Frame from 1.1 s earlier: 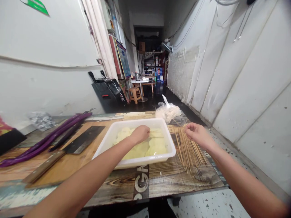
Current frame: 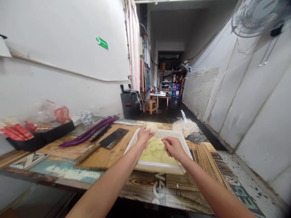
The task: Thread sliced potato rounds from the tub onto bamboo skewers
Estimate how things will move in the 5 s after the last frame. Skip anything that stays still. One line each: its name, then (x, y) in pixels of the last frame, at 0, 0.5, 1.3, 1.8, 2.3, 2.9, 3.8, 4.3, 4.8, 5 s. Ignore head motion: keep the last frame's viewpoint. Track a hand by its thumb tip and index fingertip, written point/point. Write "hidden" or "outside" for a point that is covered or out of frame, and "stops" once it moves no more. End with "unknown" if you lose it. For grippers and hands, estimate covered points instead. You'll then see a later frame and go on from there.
bamboo skewer: (165, 142) (162, 142) (162, 142) (161, 142) (162, 142) (162, 141) (161, 141) (161, 141) (166, 139) (170, 141)
right hand: (163, 140)/(161, 141) (164, 144)/(160, 144) (164, 144)/(160, 145) (163, 144)/(160, 144) (164, 144)/(160, 145) (162, 142)/(161, 145) (163, 144)/(161, 144) (161, 141)/(160, 143) (168, 141)/(167, 144) (175, 144)/(174, 147)

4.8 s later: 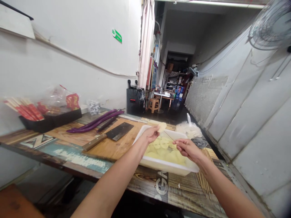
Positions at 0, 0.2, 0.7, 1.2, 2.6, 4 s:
bamboo skewer: (173, 140) (178, 142) (172, 143) (169, 144) (172, 142) (176, 146)
right hand: (175, 142)/(173, 144) (183, 146)/(181, 148) (173, 145)/(171, 147) (171, 146)/(169, 147) (173, 143)/(171, 146) (180, 151)/(180, 155)

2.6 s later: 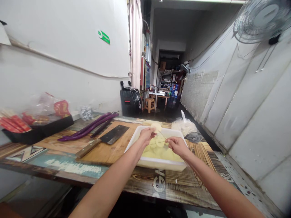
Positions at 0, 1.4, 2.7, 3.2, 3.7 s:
bamboo skewer: (166, 140) (171, 143) (169, 142) (171, 143) (173, 145)
right hand: (168, 141)/(166, 143) (175, 147)/(175, 151) (172, 144)/(170, 147) (174, 146)/(171, 150) (177, 149)/(173, 151)

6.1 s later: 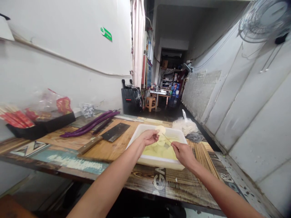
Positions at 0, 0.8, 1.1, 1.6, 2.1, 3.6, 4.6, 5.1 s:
bamboo skewer: (170, 143) (169, 142) (170, 142) (168, 142) (168, 142) hidden (165, 141) (165, 141)
potato slice: hidden (161, 129) (161, 129) (162, 130) (163, 131) hidden (164, 139) (164, 139)
right hand: (172, 146)/(171, 150) (171, 144)/(169, 147) (171, 143)/(170, 145) (170, 145)/(169, 149) (168, 141)/(167, 143) unknown

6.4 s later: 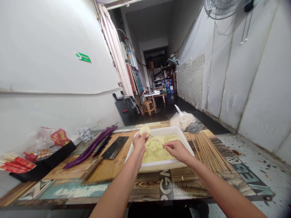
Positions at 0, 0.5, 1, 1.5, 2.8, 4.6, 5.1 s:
bamboo skewer: (161, 144) (162, 140) (165, 141) (166, 141) (170, 141) (169, 146) (170, 147)
potato slice: (159, 140) (161, 141) (164, 142) (166, 140) (172, 141) (169, 144) (169, 147)
potato slice: (145, 131) (144, 130) (147, 132) (148, 130) (153, 134) hidden hidden
left hand: (147, 132)/(145, 131) (146, 131)/(145, 130) (149, 133)/(147, 132) (149, 132)/(147, 131) (152, 136)/(152, 133) unknown
right hand: (165, 147)/(166, 153) (169, 143)/(167, 146) (176, 147)/(174, 149) (174, 145)/(172, 148) (182, 145)/(182, 149) (176, 150)/(175, 155) (182, 158)/(178, 158)

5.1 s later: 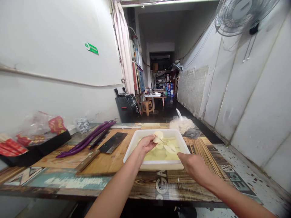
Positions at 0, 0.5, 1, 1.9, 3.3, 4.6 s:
bamboo skewer: (171, 148) (172, 149) (172, 149) (172, 146) (175, 138) (174, 144)
potato slice: (170, 148) (172, 148) (172, 148) (172, 146) (172, 136) (174, 144)
potato slice: hidden (159, 136) (158, 136) (160, 135) (166, 130) (166, 139)
right hand: (182, 160)/(178, 159) (180, 158)/(177, 161) (180, 156)/(177, 159) (179, 151)/(179, 156) (181, 143)/(178, 144) (184, 150)/(181, 153)

